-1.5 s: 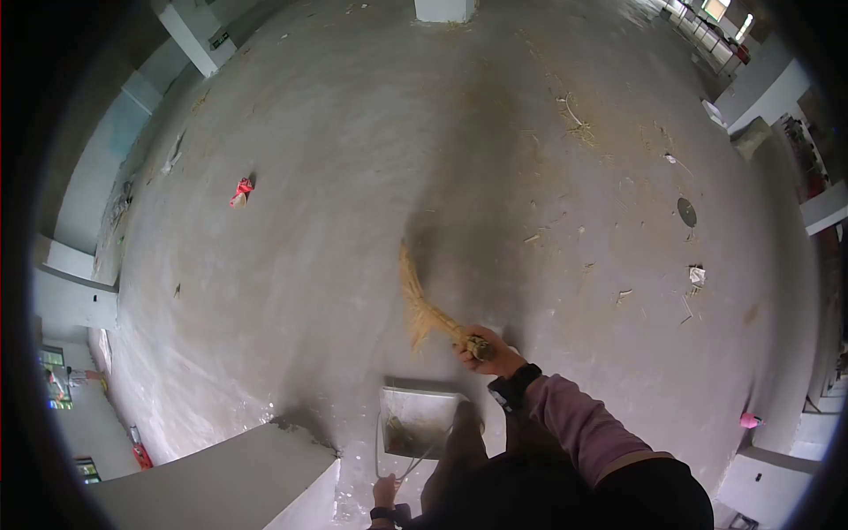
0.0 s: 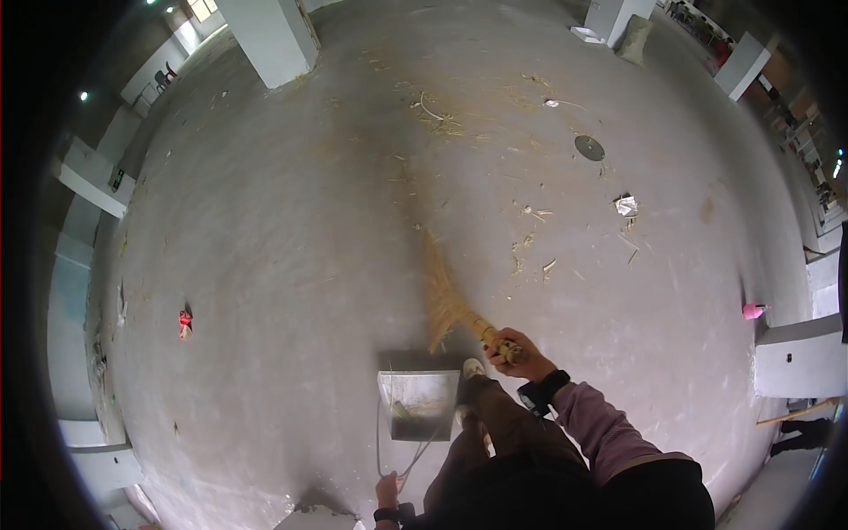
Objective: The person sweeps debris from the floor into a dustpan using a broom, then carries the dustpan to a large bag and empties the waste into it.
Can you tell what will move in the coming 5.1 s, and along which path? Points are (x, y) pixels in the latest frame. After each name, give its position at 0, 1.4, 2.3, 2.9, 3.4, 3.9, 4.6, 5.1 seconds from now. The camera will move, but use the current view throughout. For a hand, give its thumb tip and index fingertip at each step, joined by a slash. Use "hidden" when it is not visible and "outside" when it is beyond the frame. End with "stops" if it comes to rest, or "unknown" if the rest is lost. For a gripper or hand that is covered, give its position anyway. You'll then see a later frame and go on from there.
straw hand broom: (453, 307) (509, 233) (582, 267) (515, 366) (611, 257) (599, 277) (654, 227) (647, 315)
metal dustpan with wire handle: (419, 403) (486, 355) (496, 404) (520, 467) (536, 458) (550, 400) (589, 401) (603, 425)
pile of straw scraps: (533, 245) (533, 245) (533, 245) (533, 245) (533, 245) (533, 245) (603, 205) (617, 228)
left hand: (394, 472)/(398, 477) (456, 430)/(453, 438) (487, 467)/(489, 470) (515, 514)/(520, 517) (531, 517)/(537, 518) (548, 479)/(552, 482) (589, 464)/(593, 466) (611, 479)/(613, 480)
right hand: (501, 335)/(490, 343) (546, 238)/(544, 243) (621, 313)/(615, 321) (563, 379)/(558, 387) (629, 281)/(626, 284) (638, 305)/(634, 311) (672, 248)/(670, 253) (679, 340)/(677, 344)

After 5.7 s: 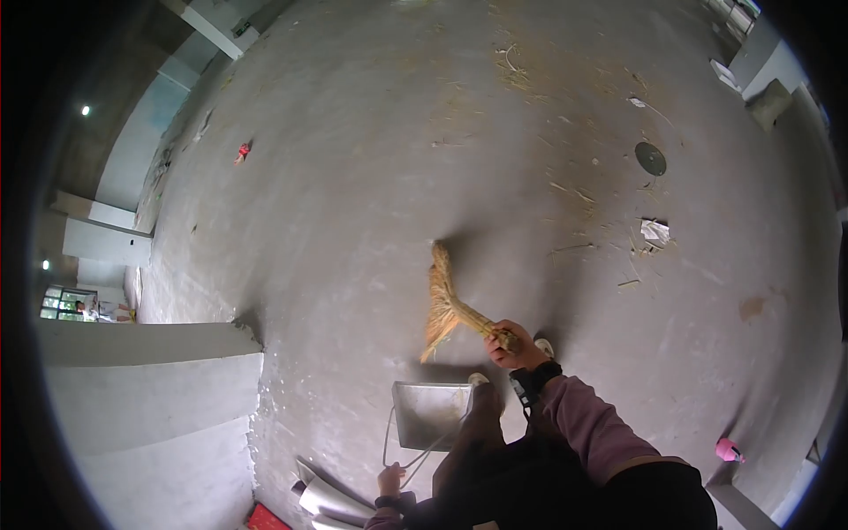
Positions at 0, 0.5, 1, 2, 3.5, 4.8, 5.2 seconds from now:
straw hand broom: (452, 306) (599, 240) (518, 284) (565, 342) (675, 355) (673, 243) (671, 264)
metal dustpan with wire handle: (432, 415) (460, 391) (492, 382) (489, 426) (572, 197) (565, 190) (558, 188)
pile of straw scraps: (576, 205) (596, 196) (593, 215) stops
left hand: (396, 462)/(401, 468) (417, 464)/(421, 468) (449, 458)/(454, 463) (466, 472)/(468, 476) (539, 202)/(528, 210) (537, 186)/(529, 196) (534, 188)/(525, 199)
right hand: (497, 325)/(491, 333) (617, 279)/(612, 284) (553, 311)/(549, 319) (619, 372)/(615, 379) (679, 363)/(677, 365) (683, 297)/(671, 299) (658, 273)/(659, 279)

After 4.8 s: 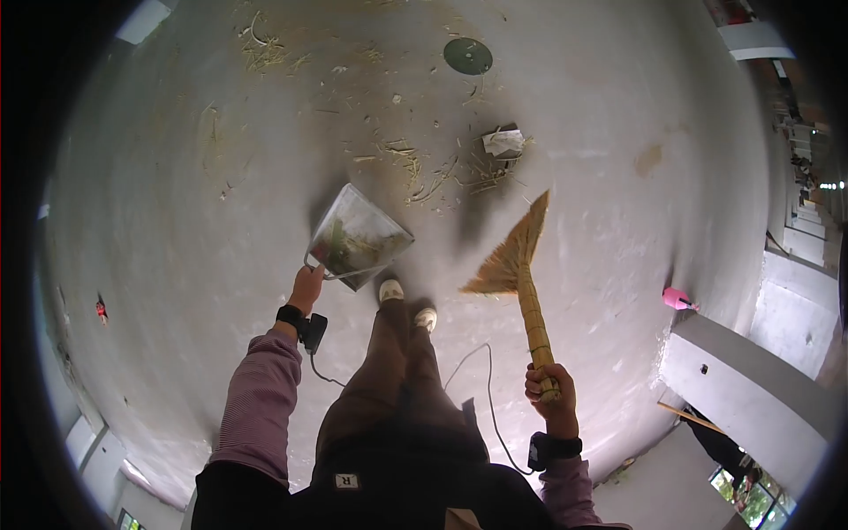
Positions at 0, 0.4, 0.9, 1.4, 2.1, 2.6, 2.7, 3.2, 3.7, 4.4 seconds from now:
straw hand broom: (523, 272) (531, 267) (433, 204) (554, 180) (465, 164) (500, 118) (489, 114) (456, 193) (505, 180) (418, 259)
metal dustpan with wire handle: (356, 237) (348, 236) (344, 233) (346, 225) (348, 214) (338, 222) (337, 224) (334, 229) (330, 231) (322, 241)
crumpled white paper: (502, 142) (502, 142) (440, 94) (441, 79) (441, 79) (429, 81) (425, 83) (362, 179) (368, 188) (316, 249)
pile of straw scraps: (427, 175) (427, 175) (414, 169) (408, 156) (408, 156) (408, 156) (408, 156) (387, 188) (375, 191) (324, 236)
right hand: (548, 366)/(533, 366) (516, 288)/(519, 295) (469, 298)/(462, 287) (574, 239)/(572, 248) (501, 258)/(509, 264) (538, 195)/(544, 198) (525, 190)/(534, 194) (544, 279)/(553, 258) (570, 287)/(572, 259) (507, 347)/(505, 318)

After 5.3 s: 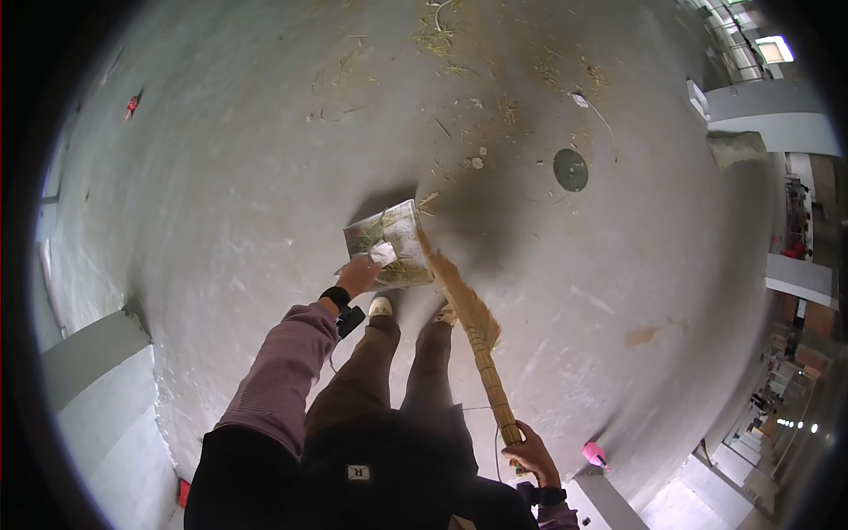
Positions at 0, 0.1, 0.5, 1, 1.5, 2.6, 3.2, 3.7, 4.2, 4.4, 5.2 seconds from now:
straw hand broom: (478, 342) (480, 338) (506, 340) (448, 284) (485, 224) (475, 207) (479, 188) (481, 214) (513, 207) (528, 195) (514, 213)
metal dustpan with wire handle: (390, 246) (388, 248) (374, 255) (358, 257) (357, 252) (350, 252) (371, 252) (394, 301) (424, 366) (430, 372) (426, 354)
crumpled white paper: (383, 253) (382, 255) (367, 262) (351, 264) (351, 262) (351, 260) (358, 268) (387, 322) (426, 381) (431, 388) (424, 368)
pile of straw scraps: (395, 252) (394, 255) (381, 259) (363, 267) (365, 261) (358, 263) (368, 258) (392, 310) (435, 368) (439, 372) (435, 353)
left hand: (379, 269)/(371, 268) (378, 273)/(369, 273) (358, 278)/(350, 281) (340, 281)/(331, 284) (339, 278)/(333, 283) (342, 279)/(333, 283) (339, 298)/(338, 313) (367, 377)/(375, 391) (402, 424)/(411, 431) (414, 432)/(423, 437) (423, 419)/(431, 427)
right hand: (506, 452)/(513, 427) (502, 452)/(507, 434) (498, 414)/(493, 415) (453, 283)/(451, 287) (510, 278)/(503, 276) (490, 305)/(478, 304) (548, 290)/(538, 287) (568, 282)/(561, 282) (583, 230)/(577, 236) (574, 239)/(569, 242) (565, 239)/(558, 242)

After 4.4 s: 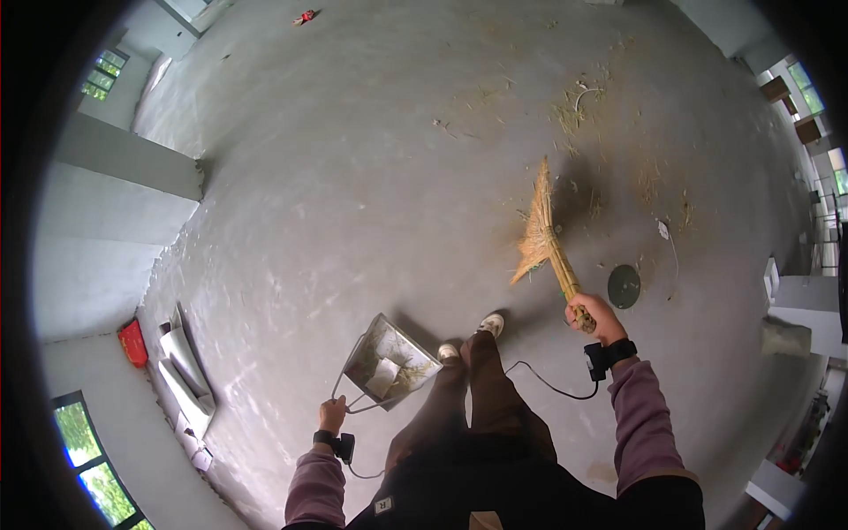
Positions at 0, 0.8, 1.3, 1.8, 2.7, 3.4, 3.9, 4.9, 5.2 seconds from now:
straw hand broom: (551, 242) (532, 250) (538, 254) (588, 276) (504, 243) (599, 363) (534, 508) (465, 515) (454, 520)
metal dustpan with wire handle: (391, 362) (398, 342) (422, 345) (430, 336) (423, 345) (436, 354) (428, 400) (410, 410) (414, 415)
crumpled white paper: (383, 378) (390, 357) (414, 359) (423, 349) (415, 359) (425, 364) (408, 403) (395, 406) (401, 412)
dark green round disc: (623, 286) (623, 286) (623, 286) (623, 286) (623, 286) (623, 286) (623, 286) (623, 286) (510, 430)
pile of straw scraps: (399, 370) (407, 352) (431, 353) (439, 344) (429, 352) (441, 361) (422, 409) (404, 415) (404, 423)
left hand: (342, 398)/(345, 410) (356, 391)/(358, 404) (369, 390)/(373, 401) (382, 389)/(385, 399) (384, 393)/(387, 404) (380, 378)/(378, 387) (368, 402)/(361, 401) (367, 404)/(368, 397) (383, 419)/(385, 409)
right hand: (574, 301)/(569, 303) (566, 295)/(559, 297) (574, 339)/(569, 337) (604, 339)/(602, 347) (542, 285)/(536, 287) (560, 465)/(565, 457) outside outside outside

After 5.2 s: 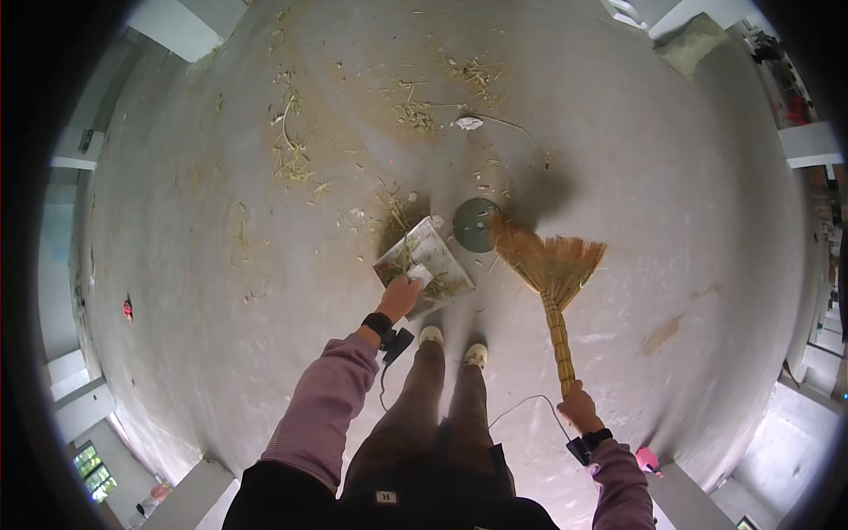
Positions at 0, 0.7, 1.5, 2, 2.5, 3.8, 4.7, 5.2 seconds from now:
straw hand broom: (553, 302) (555, 314) (503, 309) (532, 296) (553, 283) (605, 253) (581, 246) (602, 239)
metal dustpan with wire handle: (424, 268) (424, 268) (421, 257) (422, 260) (427, 255) (460, 222) (438, 226) (456, 215)
crumpled white paper: (419, 276) (420, 275) (420, 268) (420, 263) (424, 264) (456, 233) (432, 238) (454, 232)
dark green round disc: (477, 225) (467, 230) (471, 223) (465, 222) (469, 219) (487, 192) (458, 201) (452, 211)
pile of straw scraps: (428, 278) (427, 277) (416, 263) (410, 254) (419, 250) (442, 222) (418, 224) hidden
left hand: (418, 289)/(415, 288) (414, 288)/(412, 287) (433, 271)/(424, 273) (423, 275)/(417, 281) (428, 282)/(427, 282) (458, 256)/(455, 256) (462, 239)/(452, 250) (458, 247)/(446, 252)
right hand: (565, 404)/(577, 389) (571, 432)/(581, 419) (545, 414)/(553, 399) (552, 414)/(562, 405) (564, 384)/(576, 378) (654, 350)/(659, 345) (633, 314)/(638, 321) (641, 314)/(644, 321)

